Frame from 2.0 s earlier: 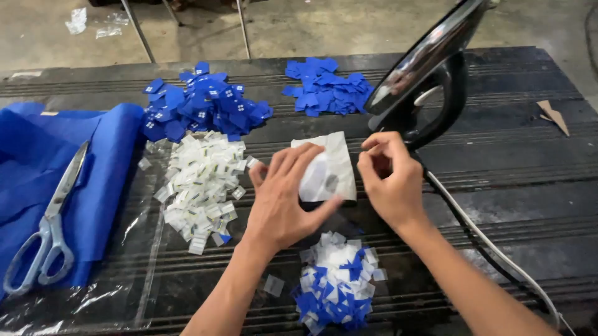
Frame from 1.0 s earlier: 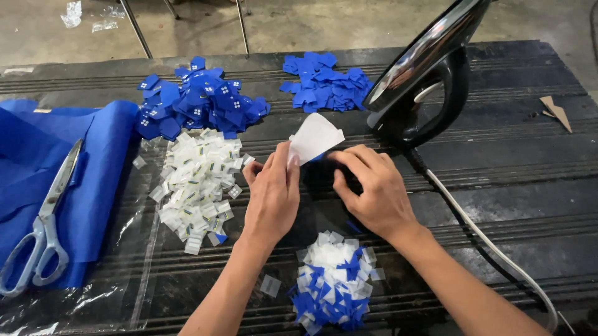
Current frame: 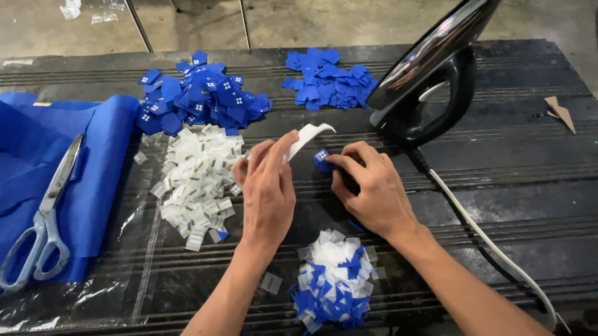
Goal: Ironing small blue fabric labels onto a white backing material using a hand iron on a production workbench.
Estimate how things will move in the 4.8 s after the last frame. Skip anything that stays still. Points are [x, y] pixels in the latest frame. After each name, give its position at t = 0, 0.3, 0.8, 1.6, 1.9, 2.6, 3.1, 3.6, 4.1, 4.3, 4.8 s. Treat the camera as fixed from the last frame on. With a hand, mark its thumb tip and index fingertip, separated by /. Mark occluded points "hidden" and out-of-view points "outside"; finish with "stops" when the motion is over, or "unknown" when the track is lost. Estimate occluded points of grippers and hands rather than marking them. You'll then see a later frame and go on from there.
white pressing sheet: [305, 136] [288, 140] stops
clear logo transfer film: [321, 155] [328, 156] [330, 158] [326, 153] [325, 152] [325, 151] [328, 150] [326, 151] [327, 154] [329, 154] [331, 184]
left hand: [283, 161]/[295, 134] [296, 173]/[297, 159] [291, 161]/[293, 158] [323, 158]/[311, 129] [321, 156]/[298, 122] [316, 159]/[291, 122] [321, 161]/[297, 123] [322, 162]/[297, 122] [318, 162]/[295, 123] [317, 161]/[295, 123] [307, 157]/[287, 126]
right hand: [332, 171]/[330, 161] [330, 169]/[334, 163] [327, 170]/[334, 148] [328, 162]/[320, 145] [326, 162]/[320, 142] [318, 168]/[336, 157] [325, 161]/[328, 154] [326, 159]/[326, 154] [328, 157]/[329, 153] [332, 157]/[332, 153] [331, 187]/[333, 181]

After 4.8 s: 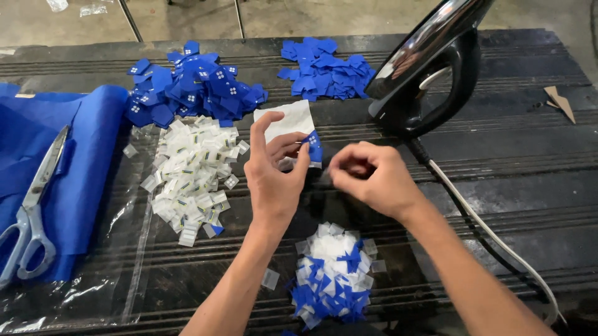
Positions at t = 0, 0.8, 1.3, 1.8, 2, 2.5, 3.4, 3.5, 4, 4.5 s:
blue fabric label: [313, 146] [319, 150] [321, 153] [324, 151] stops
left hand: [303, 147]/[281, 114] [311, 151]/[285, 114] [318, 157]/[292, 118] stops
right hand: [328, 178]/[330, 172] [328, 192]/[329, 184] [318, 141]/[319, 140] [326, 143]/[327, 146] [334, 136]/[325, 143] [335, 139]/[327, 141] [328, 146]/[326, 151] [328, 146]/[327, 150] [328, 143]/[327, 145] [339, 134]/[329, 146]

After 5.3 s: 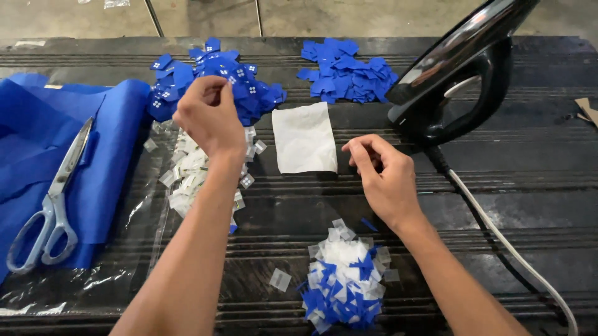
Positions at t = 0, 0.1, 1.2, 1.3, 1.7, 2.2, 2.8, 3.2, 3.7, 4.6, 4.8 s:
blue fabric label: hidden hidden hidden hidden hidden hidden [343, 95] [343, 111] [351, 151] stops
left hand: [229, 87]/[228, 85] [221, 83]/[218, 81] [243, 83]/[240, 83] [243, 81]/[239, 82] [272, 84]/[277, 73] [324, 149]/[320, 133] [322, 150]/[321, 132] [321, 147]/[322, 130] [331, 153]/[341, 134] [334, 162]/[349, 161] [328, 160]/[349, 160]
right hand: [355, 143]/[343, 150] [354, 143]/[343, 150] [349, 144]/[341, 152] [350, 144]/[341, 152] [351, 143]/[340, 146] [332, 123]/[335, 103] [335, 120]/[336, 97] [347, 136]/[341, 123] [362, 155]/[354, 150] [363, 171]/[363, 170] [336, 214]/[340, 213]

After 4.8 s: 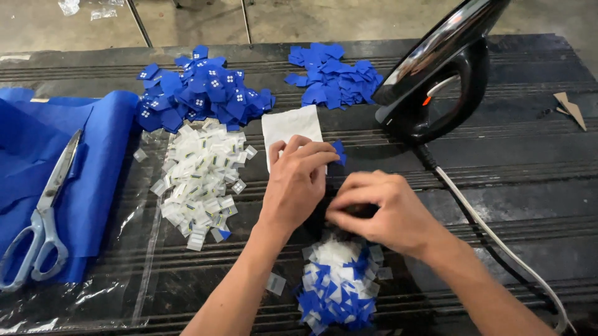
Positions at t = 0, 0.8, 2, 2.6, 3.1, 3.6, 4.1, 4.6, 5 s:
blue fabric label: [337, 153] [338, 155] [335, 159] [330, 162] [328, 168] stops
clear logo transfer film: hidden hidden hidden hidden hidden [229, 184] [299, 160] [334, 160] [333, 158]
left hand: [317, 162]/[338, 162] [316, 159]/[337, 161] [297, 153]/[314, 151] [295, 150]/[307, 150] [218, 191]/[226, 172] [199, 206]/[190, 176] [288, 159]/[287, 153] [324, 157]/[328, 154] [329, 155]/[333, 152]
right hand: [326, 216]/[331, 214] [350, 219]/[340, 221] [338, 167]/[340, 152] [334, 168]/[335, 153] [243, 194]/[247, 180] [229, 184]/[235, 189] [306, 151]/[303, 146] [334, 166]/[332, 152] [336, 162]/[333, 154]

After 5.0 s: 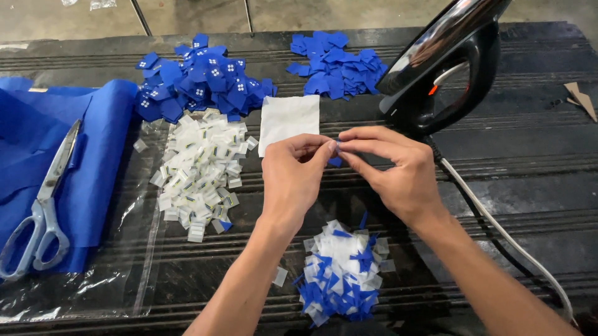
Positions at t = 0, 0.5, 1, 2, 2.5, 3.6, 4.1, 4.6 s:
white pressing sheet: [291, 126] [291, 126] [291, 126] [291, 126] [291, 126] [285, 122] [335, 132] [336, 148]
left hand: [331, 143]/[336, 141] [322, 151]/[324, 146] [327, 158]/[325, 157] [326, 159]/[324, 155] [327, 158]/[326, 155] [288, 146]/[295, 131] [309, 162]/[314, 125] [307, 145]/[298, 124]
right hand: [339, 151]/[336, 143] [341, 144]/[338, 140] [338, 148]/[334, 145] [335, 145]/[327, 140] [339, 138]/[333, 133] [359, 134]/[351, 117] [360, 124]/[350, 114] [360, 146]/[358, 134]

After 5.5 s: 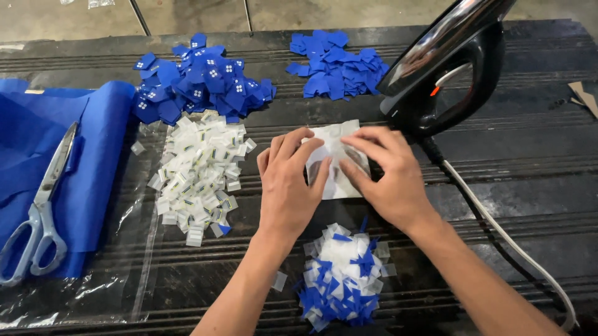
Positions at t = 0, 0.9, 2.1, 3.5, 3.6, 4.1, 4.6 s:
black electric iron: [448, 63] [448, 63] [429, 147] [431, 166] [427, 164] [427, 166] [432, 165]
right hand: [340, 160]/[342, 140] [475, 96]/[511, 115] [401, 91]/[438, 116] [380, 127]/[425, 138] [380, 126]/[423, 137] [379, 130]/[423, 141] [384, 127]/[427, 141]

